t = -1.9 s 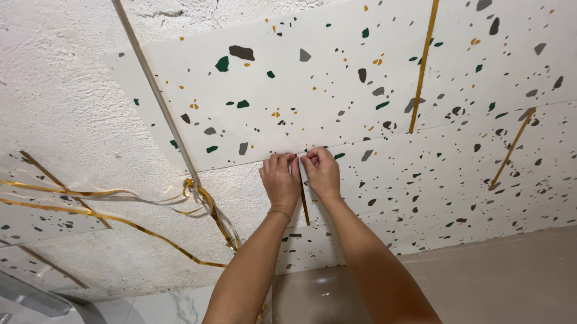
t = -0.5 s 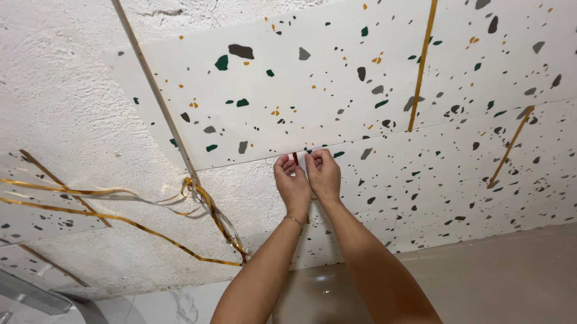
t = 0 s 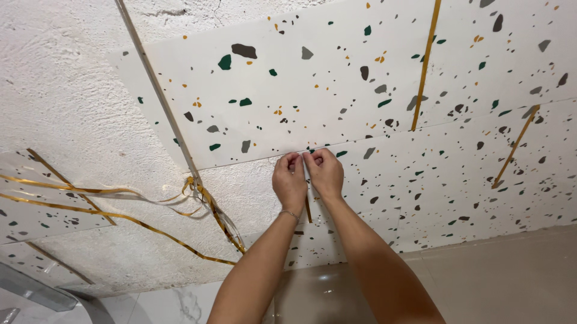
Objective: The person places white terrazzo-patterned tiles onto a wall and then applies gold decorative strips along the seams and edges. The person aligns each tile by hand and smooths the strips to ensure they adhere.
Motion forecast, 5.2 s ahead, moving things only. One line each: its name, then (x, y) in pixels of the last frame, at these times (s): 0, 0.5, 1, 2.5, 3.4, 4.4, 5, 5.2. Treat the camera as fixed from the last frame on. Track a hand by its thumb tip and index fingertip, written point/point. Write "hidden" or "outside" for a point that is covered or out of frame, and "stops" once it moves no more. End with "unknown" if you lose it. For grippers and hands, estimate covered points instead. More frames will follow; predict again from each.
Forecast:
short gold decorative strip: (307, 202) (305, 192) (304, 191) (309, 208) (361, 261) (377, 224) (376, 199) (375, 219)
left hand: (300, 157)/(298, 157) (298, 158)/(298, 156) (299, 163)/(299, 159) (310, 227)/(310, 226) (349, 230)/(348, 229) (356, 205)/(365, 194) stops
right hand: (305, 155)/(312, 160) (304, 154)/(312, 162) (301, 152)/(310, 161) (304, 155)/(319, 162) (356, 221)/(349, 224) (379, 204)/(377, 204) stops

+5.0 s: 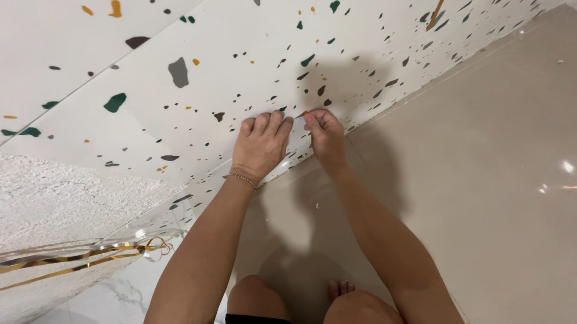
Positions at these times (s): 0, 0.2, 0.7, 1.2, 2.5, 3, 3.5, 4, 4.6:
short gold decorative strip: (306, 115) (309, 140) (306, 116) (303, 117) (293, 145) (293, 139) (304, 134) (312, 130) (313, 131)
left hand: (284, 131)/(288, 118) (283, 132)/(287, 119) (285, 132)/(288, 119) (285, 133)/(287, 119) (306, 160)/(302, 159) (298, 163)/(294, 156) (303, 171)/(300, 167) (307, 174)/(305, 172) (308, 175)/(305, 172)
right hand: (308, 116)/(306, 116) (307, 118)/(306, 119) (306, 117)/(305, 118) (305, 116)/(305, 119) (316, 177)/(314, 179) (311, 162)/(311, 161) (319, 154)/(326, 145) (319, 147)/(330, 140) (320, 145)/(331, 139)

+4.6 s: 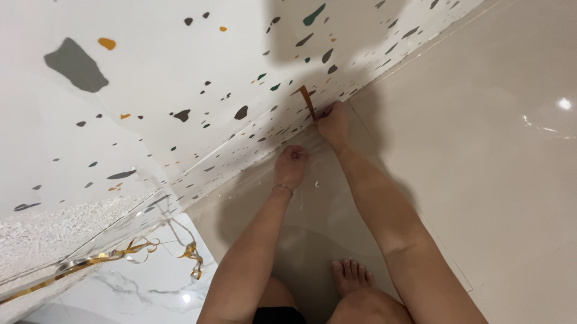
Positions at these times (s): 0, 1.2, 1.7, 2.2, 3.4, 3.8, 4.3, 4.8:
short gold decorative strip: (309, 103) (329, 157) (338, 169) (326, 141) (307, 87) (307, 84) stops
left hand: (305, 153)/(301, 150) (314, 150)/(317, 130) (343, 149)/(343, 148) (321, 123)/(321, 112) (308, 109)/(309, 93) stops
right hand: (317, 119)/(328, 112) (345, 173)/(340, 155) (360, 136)/(352, 124) (330, 113)/(325, 108) (311, 88)/(310, 86) (312, 86)/(310, 84) stops

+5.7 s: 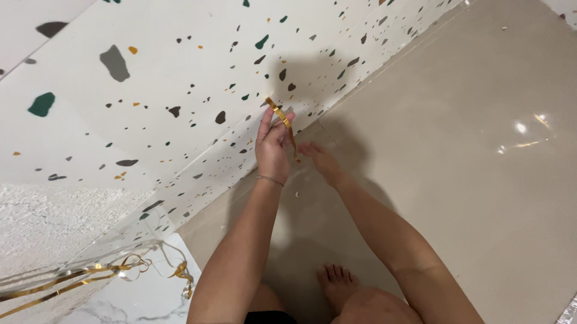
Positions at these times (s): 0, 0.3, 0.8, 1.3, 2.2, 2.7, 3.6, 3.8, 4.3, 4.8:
short gold decorative strip: (287, 125) (288, 127) (281, 130) (285, 124) (303, 150) (302, 151) (293, 142) (288, 141) (302, 148) (288, 129)
left hand: (279, 127)/(274, 109) (288, 137)/(285, 119) (281, 145)/(278, 129) (274, 160)/(272, 152) (281, 161)/(277, 152) (311, 156)/(311, 161) (271, 141)/(274, 146) (273, 128)/(275, 135) (282, 133)/(281, 140) (252, 118)/(263, 98)
right hand: (306, 146)/(300, 148) (308, 158)/(303, 157) (304, 160)/(302, 157) (298, 145)/(306, 137) (293, 137)/(308, 132) (296, 142)/(307, 134) (309, 147)/(312, 142) (316, 140)/(317, 135) (288, 136)/(286, 132) (281, 114)/(277, 112)

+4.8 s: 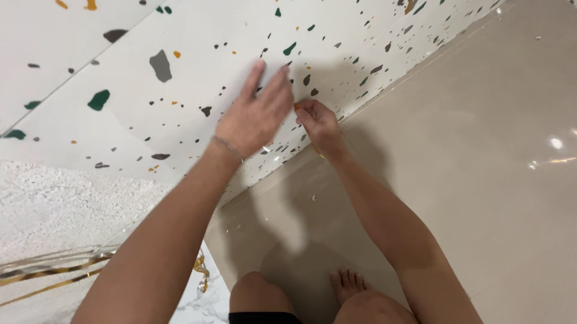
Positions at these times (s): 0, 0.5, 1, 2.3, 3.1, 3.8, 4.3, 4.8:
short gold decorative strip: (307, 129) (295, 108) (296, 107) (305, 128) (307, 129) (314, 160) (323, 149) (330, 156)
left hand: (273, 115)/(285, 96) (267, 113)/(285, 90) (266, 115)/(288, 93) (269, 109)/(286, 86) (270, 114)/(289, 87) (282, 129)/(296, 106) (329, 153)/(327, 133) (324, 144)/(322, 142)
right hand: (300, 113)/(296, 110) (294, 113)/(293, 113) (294, 110)/(293, 111) (321, 156)/(315, 153) (321, 151)/(326, 144) (319, 151)/(321, 143) (336, 150)/(324, 144) (337, 141)/(333, 135)

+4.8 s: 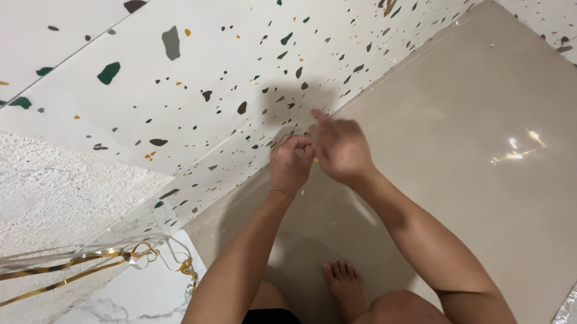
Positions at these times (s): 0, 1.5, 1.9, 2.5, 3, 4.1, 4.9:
short gold decorative strip: (316, 159) (287, 134) (288, 135) (285, 133) (291, 137) (288, 126) (288, 126)
left hand: (309, 146)/(307, 144) (254, 141)/(273, 113) (256, 136)/(275, 107) (254, 137)/(265, 109) (253, 133)/(276, 103) (260, 136)/(277, 106) (261, 137)/(276, 109)
right hand: (321, 144)/(316, 138) (282, 116)/(281, 120) (282, 114)/(280, 118) (286, 131)/(282, 114) (306, 151)/(302, 149) (299, 141)/(301, 137) (298, 141)/(301, 138)

